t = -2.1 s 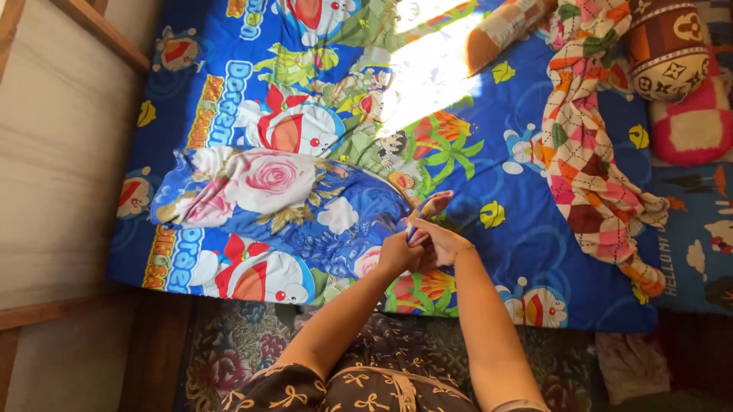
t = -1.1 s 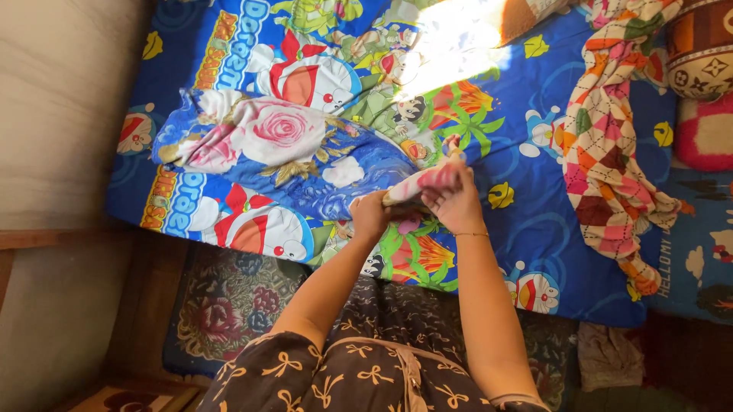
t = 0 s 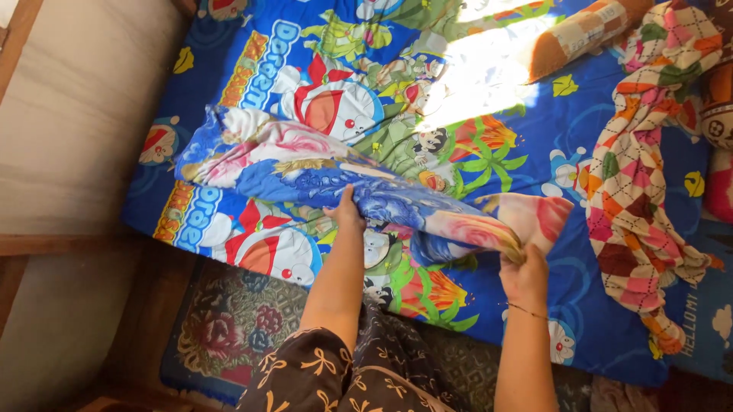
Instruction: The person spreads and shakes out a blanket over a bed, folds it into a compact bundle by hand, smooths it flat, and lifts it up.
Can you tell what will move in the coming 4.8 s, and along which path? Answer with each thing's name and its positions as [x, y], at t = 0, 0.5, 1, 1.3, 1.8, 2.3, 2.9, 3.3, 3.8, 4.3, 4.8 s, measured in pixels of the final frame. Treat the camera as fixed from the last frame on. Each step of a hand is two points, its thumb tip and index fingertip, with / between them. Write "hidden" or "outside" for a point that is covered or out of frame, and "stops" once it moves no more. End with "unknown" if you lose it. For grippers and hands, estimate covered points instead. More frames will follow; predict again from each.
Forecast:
blue blanket with pink roses: [361, 195] [377, 181] [374, 161] [366, 133] outside [324, 85] [320, 95] [320, 100] [323, 117] [335, 107] [334, 107]
left hand: [348, 186]/[325, 204] [318, 172]/[317, 175] [277, 152]/[292, 150] [251, 96]/[264, 94] outside [268, 142]/[268, 144] [284, 143]/[275, 153] [277, 154]/[270, 158] [261, 183]/[252, 186] [377, 126]/[363, 115] [370, 129]/[356, 119]
right hand: [530, 242]/[524, 234] [544, 225]/[543, 207] [550, 190]/[550, 170] [526, 139]/[523, 124] [520, 29]/[512, 10] [459, 98]/[450, 98] [446, 105]/[462, 103] [474, 106]/[480, 113] [484, 127]/[488, 133] [423, 115]/[426, 97] [459, 104]/[468, 92]

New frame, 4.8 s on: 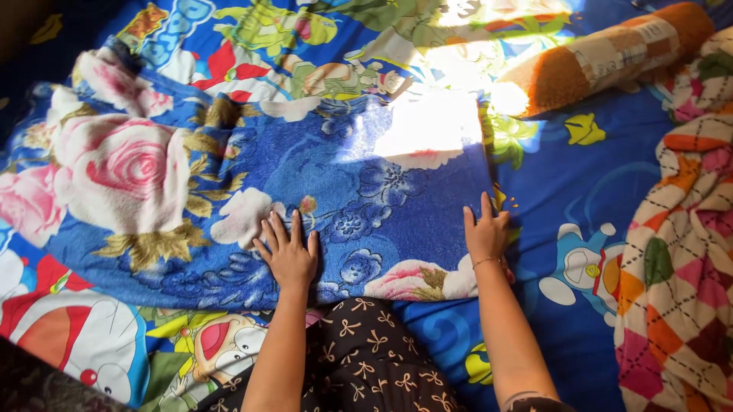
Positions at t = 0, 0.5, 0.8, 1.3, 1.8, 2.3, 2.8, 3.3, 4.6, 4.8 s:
blue blanket with pink roses: [258, 189] [282, 215] [262, 217] [237, 198] [237, 178] [268, 182] [270, 181] [264, 174] [244, 175] [232, 173]
left hand: [313, 233]/[293, 212] [297, 247]/[277, 229] [234, 258]/[207, 248] [205, 220]/[178, 202] [216, 138]/[202, 115] [260, 117]/[254, 101] [247, 117]/[251, 101] [223, 82]/[221, 74] [256, 169]/[242, 148] [213, 177]/[193, 159]
right hand: [464, 210]/[482, 193] [531, 217]/[541, 204] [503, 207]/[508, 192] [248, 211]/[243, 183] [367, 114]/[376, 100] [459, 135]/[464, 128] [466, 121]/[471, 100] [477, 101]/[482, 89] [275, 190]/[286, 156] [249, 202]/[249, 168]

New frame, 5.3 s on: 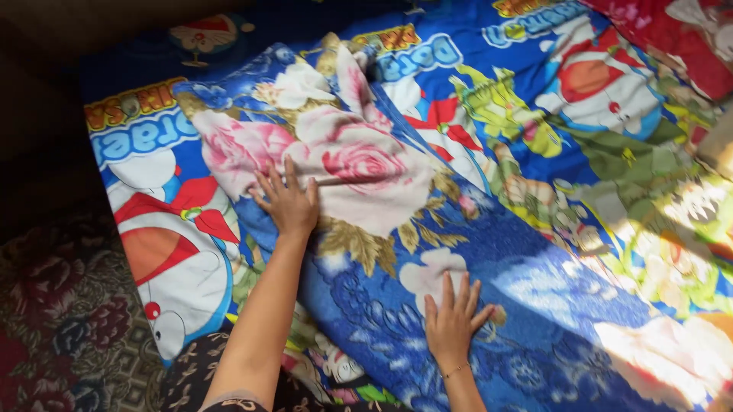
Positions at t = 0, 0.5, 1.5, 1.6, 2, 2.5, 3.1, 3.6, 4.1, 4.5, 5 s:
blue blanket with pink roses: [418, 246] [394, 196] [392, 202] [396, 204] [395, 223] [400, 220] [375, 201] [373, 199] [345, 179] [363, 201] [378, 202]
left hand: [316, 181]/[292, 156] [249, 145]/[224, 128] [289, 155]/[293, 141] [288, 154]/[290, 140] [287, 181]/[297, 178] [281, 172]/[288, 167] [193, 161]/[158, 137] [315, 102]/[292, 74] [282, 101]/[276, 88] [306, 131]/[317, 113] [285, 95]/[294, 92]
right hand: [427, 296]/[447, 272] [334, 186]/[356, 160] [350, 152]/[346, 151] [358, 153]/[350, 152] [323, 138]/[326, 132] [329, 139]/[348, 126] [327, 127]/[331, 119] [344, 97]/[381, 76] [309, 54]/[318, 40] [338, 121]/[345, 119] [371, 144]/[372, 139]

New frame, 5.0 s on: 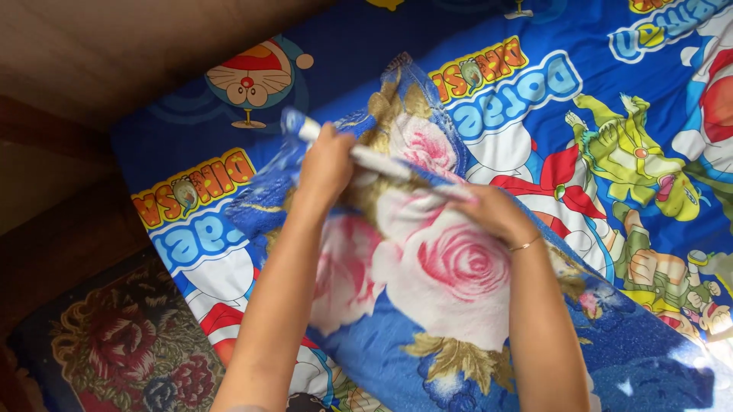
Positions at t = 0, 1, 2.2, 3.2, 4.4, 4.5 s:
blue blanket with pink roses: [464, 286] [478, 276] [440, 220] [440, 221] [474, 290] [477, 288]
left hand: [347, 153]/[356, 146] [401, 175]/[387, 144] [395, 166]/[387, 137] [348, 179]/[336, 156] [496, 195]/[497, 187] [499, 191]/[498, 184]
right hand: [450, 207]/[447, 194] [453, 176]/[470, 152] [387, 93]/[402, 83] [408, 137]/[414, 104] [591, 253]/[587, 252] [577, 250]/[575, 249]

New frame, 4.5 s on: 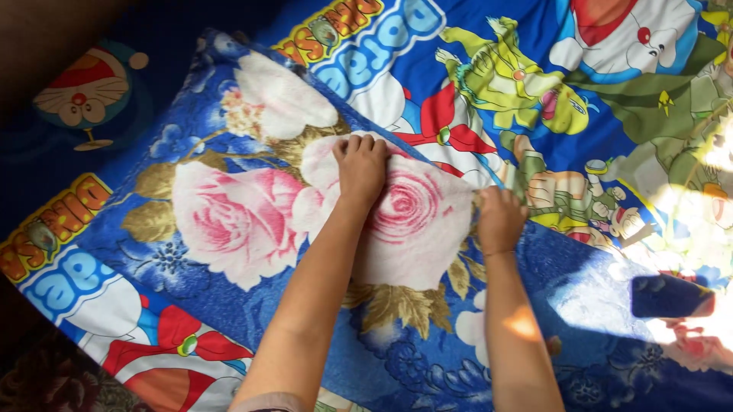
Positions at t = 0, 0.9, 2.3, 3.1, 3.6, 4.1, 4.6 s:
blue blanket with pink roses: [401, 257] [427, 306] [473, 356] [505, 360] [498, 358] [467, 358] [478, 357]
left hand: [389, 155]/[387, 147] [481, 275]/[472, 238] [518, 400]/[518, 378] outside outside/[585, 407] outside/[489, 401] outside
right hand: [490, 191]/[489, 191] [491, 293]/[525, 273] [532, 393]/[566, 375] outside outside outside [537, 386]/[554, 357]

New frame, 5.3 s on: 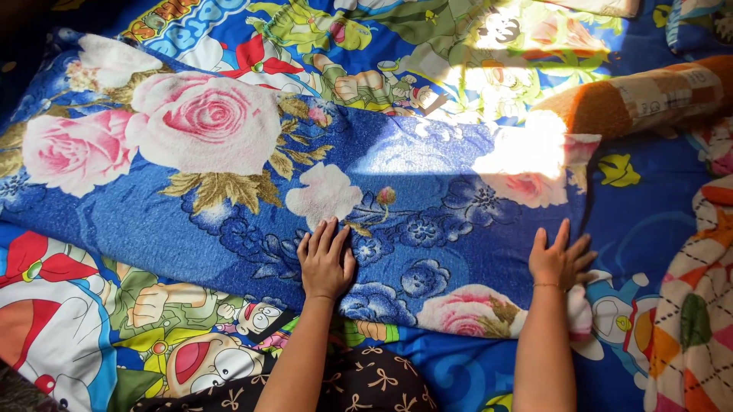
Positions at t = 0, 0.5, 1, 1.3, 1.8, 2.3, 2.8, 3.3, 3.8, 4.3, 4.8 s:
blue blanket with pink roses: [304, 192] [305, 196] [310, 194] [316, 195] [313, 194] [309, 199] [307, 196] [299, 201] [297, 203] [292, 210] [276, 228]
left hand: [347, 249]/[346, 228] [346, 250]/[344, 229] [343, 249]/[343, 229] [343, 250]/[344, 230] [342, 252]/[342, 231] [342, 253]/[342, 234] [339, 252]/[339, 233] [335, 251]/[334, 231] [335, 253]/[334, 233] [335, 257]/[328, 229] [230, 269]/[201, 252]
right hand: [539, 231]/[564, 221] [375, 279]/[383, 244] [517, 291]/[543, 277] [474, 280]/[495, 256] [508, 243]/[536, 230] [431, 242]/[443, 213] [527, 246]/[560, 238] [441, 248]/[475, 230] [373, 253]/[393, 222] [353, 260]/[356, 230] [390, 241]/[399, 211]

